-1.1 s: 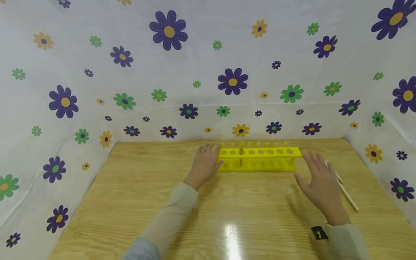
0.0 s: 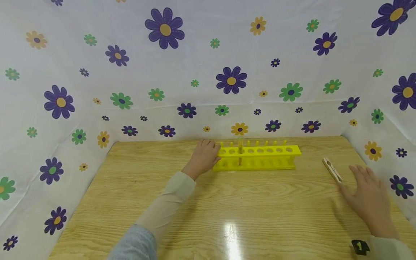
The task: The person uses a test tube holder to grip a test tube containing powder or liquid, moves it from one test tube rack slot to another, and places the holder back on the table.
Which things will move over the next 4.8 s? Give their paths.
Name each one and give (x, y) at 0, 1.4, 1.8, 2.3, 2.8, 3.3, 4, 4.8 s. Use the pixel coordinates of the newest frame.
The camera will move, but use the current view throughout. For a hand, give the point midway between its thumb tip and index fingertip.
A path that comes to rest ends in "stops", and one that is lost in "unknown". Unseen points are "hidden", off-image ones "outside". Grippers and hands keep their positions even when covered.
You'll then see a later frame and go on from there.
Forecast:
right hand: (329, 171) (322, 175) (323, 180) (324, 181) (326, 180) (327, 180) (326, 180) (324, 176)

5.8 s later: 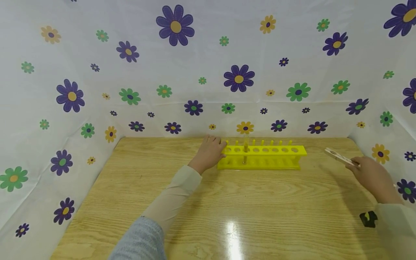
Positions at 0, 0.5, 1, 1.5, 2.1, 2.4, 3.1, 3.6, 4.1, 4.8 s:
wooden test tube holder: (349, 162) (343, 153) (333, 146) (319, 144) (306, 143) (301, 143) (290, 143) (284, 143) (280, 145) (274, 147)
right hand: (332, 164) (326, 155) (318, 149) (306, 146) (294, 145) (289, 145) (279, 145) (274, 145) (271, 146) (264, 147)

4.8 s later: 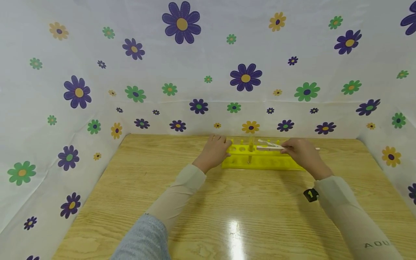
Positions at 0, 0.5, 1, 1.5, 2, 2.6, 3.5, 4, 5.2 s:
wooden test tube holder: (280, 147) (276, 148) (274, 151) (273, 152) (271, 151) (270, 150) (267, 149) stops
right hand: (270, 148) (267, 149) (264, 151) (264, 152) (262, 151) (260, 149) (257, 150) stops

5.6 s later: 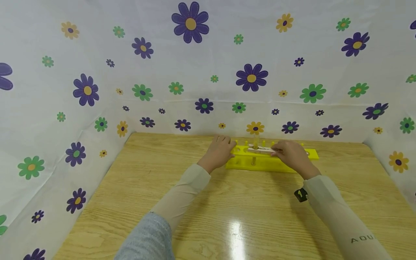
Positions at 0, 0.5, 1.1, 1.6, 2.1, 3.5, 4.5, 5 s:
wooden test tube holder: (270, 149) (271, 149) (270, 150) (270, 149) (270, 149) (272, 148) (274, 140) (275, 139)
glass test tube with yellow-brown contents: (255, 149) (256, 149) (256, 149) (255, 149) (256, 148) (257, 147) (258, 139) (260, 137)
right hand: (261, 150) (261, 150) (259, 151) (260, 152) (260, 151) (262, 150) (264, 144) (266, 142)

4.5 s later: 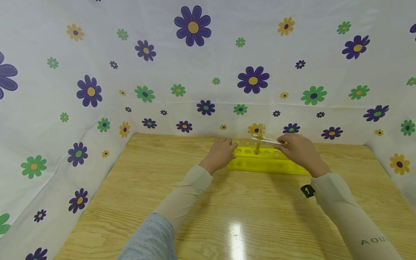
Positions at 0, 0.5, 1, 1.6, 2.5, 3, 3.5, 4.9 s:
wooden test tube holder: (275, 142) (276, 140) (277, 138) (279, 137) (283, 135) (288, 134) (293, 134) (307, 134)
glass test tube with yellow-brown contents: (259, 140) (261, 138) (261, 136) (263, 135) (266, 132) (271, 131) (276, 131) (289, 129)
right hand: (265, 145) (267, 143) (267, 142) (269, 140) (273, 139) (277, 138) (282, 137) (296, 137)

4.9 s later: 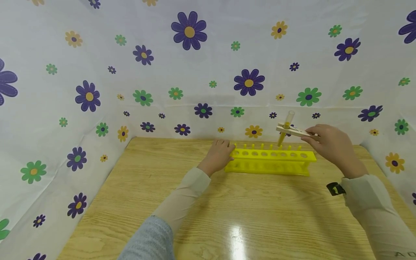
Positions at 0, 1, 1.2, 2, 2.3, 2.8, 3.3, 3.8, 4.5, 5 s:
wooden test tube holder: (302, 134) (309, 135) (311, 135) (315, 135) (316, 135) (319, 137) (321, 139) stops
glass test tube with yellow-brown contents: (285, 129) (292, 130) (293, 131) (297, 130) (299, 131) (301, 132) (303, 134) stops
right hand: (292, 137) (298, 138) (299, 138) (303, 139) (304, 139) (306, 140) (308, 141) (309, 143) stops

